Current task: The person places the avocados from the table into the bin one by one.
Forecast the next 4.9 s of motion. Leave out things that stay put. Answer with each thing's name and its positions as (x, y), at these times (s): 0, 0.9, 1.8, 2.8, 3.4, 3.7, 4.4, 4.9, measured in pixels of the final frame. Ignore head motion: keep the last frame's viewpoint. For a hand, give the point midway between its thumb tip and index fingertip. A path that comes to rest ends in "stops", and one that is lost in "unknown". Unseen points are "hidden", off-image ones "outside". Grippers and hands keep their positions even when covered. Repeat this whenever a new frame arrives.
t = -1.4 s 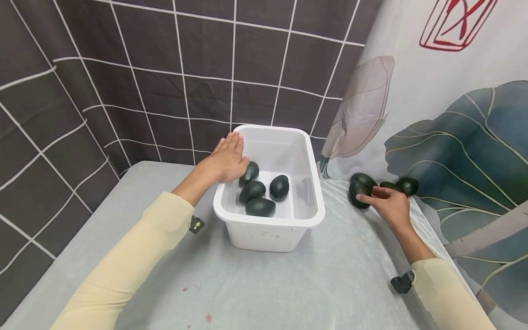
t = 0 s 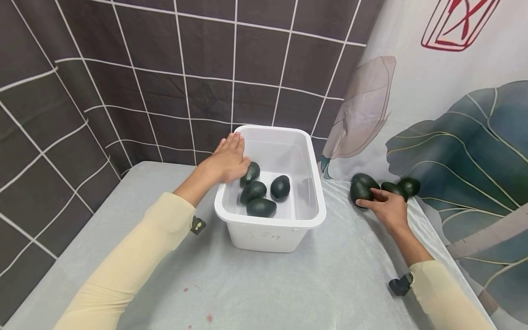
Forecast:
dark green avocado: (361, 194) (358, 186) (355, 176) (346, 167) (344, 162) (343, 160) (339, 150) (337, 144)
right hand: (371, 195) (368, 188) (364, 177) (354, 168) (352, 164) (350, 161) (347, 151) (345, 146)

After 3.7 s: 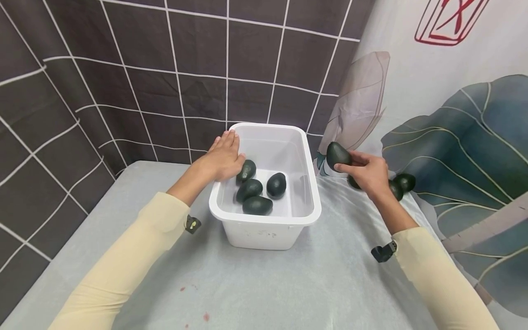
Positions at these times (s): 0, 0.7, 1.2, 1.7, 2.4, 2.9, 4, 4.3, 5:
dark green avocado: (338, 157) (334, 147) (332, 141) (329, 134) (320, 129) (314, 126) (300, 129) (295, 132) (273, 170)
right hand: (346, 158) (342, 148) (340, 142) (336, 135) (328, 129) (322, 126) (308, 130) (302, 133) (303, 135)

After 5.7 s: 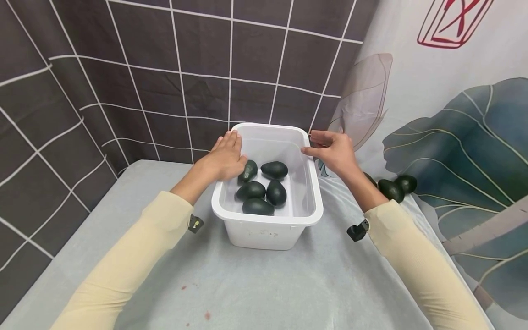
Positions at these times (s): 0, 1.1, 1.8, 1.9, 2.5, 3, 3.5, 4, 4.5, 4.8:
right hand: (311, 141) (319, 145) (324, 149) (325, 150) (331, 155) (337, 160) (343, 164) (348, 166) (352, 169) (356, 171)

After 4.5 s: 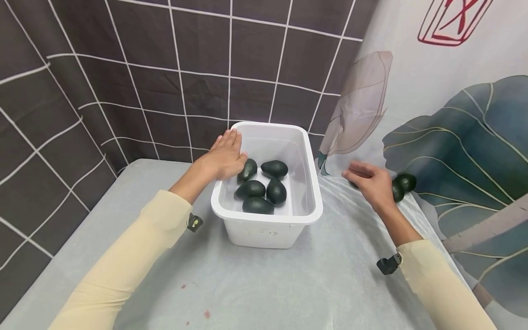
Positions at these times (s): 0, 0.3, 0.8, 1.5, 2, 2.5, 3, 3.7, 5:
dark green avocado: (354, 183) (354, 183) (354, 183) (354, 183) (358, 178) (361, 178) (362, 178) (365, 179) (365, 176)
right hand: (352, 167) (356, 170) (363, 172) (371, 175) (377, 177) (376, 179) stops

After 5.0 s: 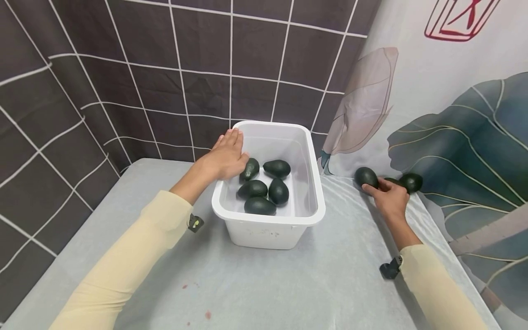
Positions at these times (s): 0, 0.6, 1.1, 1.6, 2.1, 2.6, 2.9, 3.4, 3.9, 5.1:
dark green avocado: (366, 179) (361, 175) (353, 172) (349, 168) (349, 159) (346, 152) (343, 147) (340, 141) (339, 136) (325, 127)
right hand: (378, 180) (372, 177) (364, 173) (359, 170) (361, 161) (358, 154) (355, 149) (352, 142) (350, 138) (336, 128)

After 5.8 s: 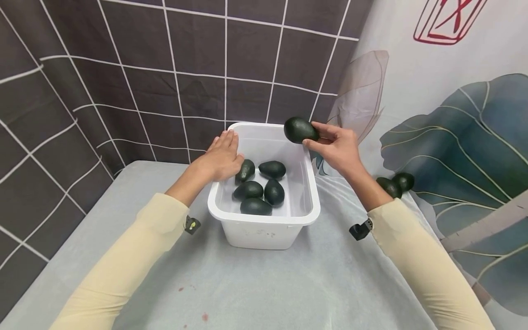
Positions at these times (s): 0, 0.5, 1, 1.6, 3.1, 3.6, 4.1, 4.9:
dark green avocado: (300, 131) (291, 138) (273, 198) stops
right hand: (312, 132) (302, 139) (302, 142) (309, 141) (333, 163) (335, 169) (344, 174) (366, 176)

